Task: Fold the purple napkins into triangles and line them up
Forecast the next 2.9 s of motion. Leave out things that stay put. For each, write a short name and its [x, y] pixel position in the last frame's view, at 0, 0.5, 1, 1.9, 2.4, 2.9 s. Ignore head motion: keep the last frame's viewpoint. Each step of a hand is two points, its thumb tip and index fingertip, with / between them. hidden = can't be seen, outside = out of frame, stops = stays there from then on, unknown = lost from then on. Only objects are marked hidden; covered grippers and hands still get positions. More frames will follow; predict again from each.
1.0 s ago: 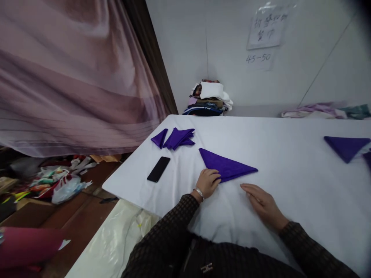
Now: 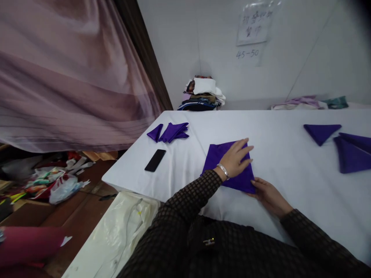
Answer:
purple cloth napkin: [227, 164] [230, 168] [231, 169] [240, 168] [252, 173] [249, 182]
left hand: [247, 158]/[249, 148] [210, 168]/[208, 161] [209, 166]/[210, 161] [235, 180]/[235, 179] [189, 148]/[188, 150] [193, 168]/[190, 173]
right hand: [250, 181]/[247, 182] [251, 184]/[246, 178] [250, 185]/[245, 179] [245, 173]/[245, 183] unknown

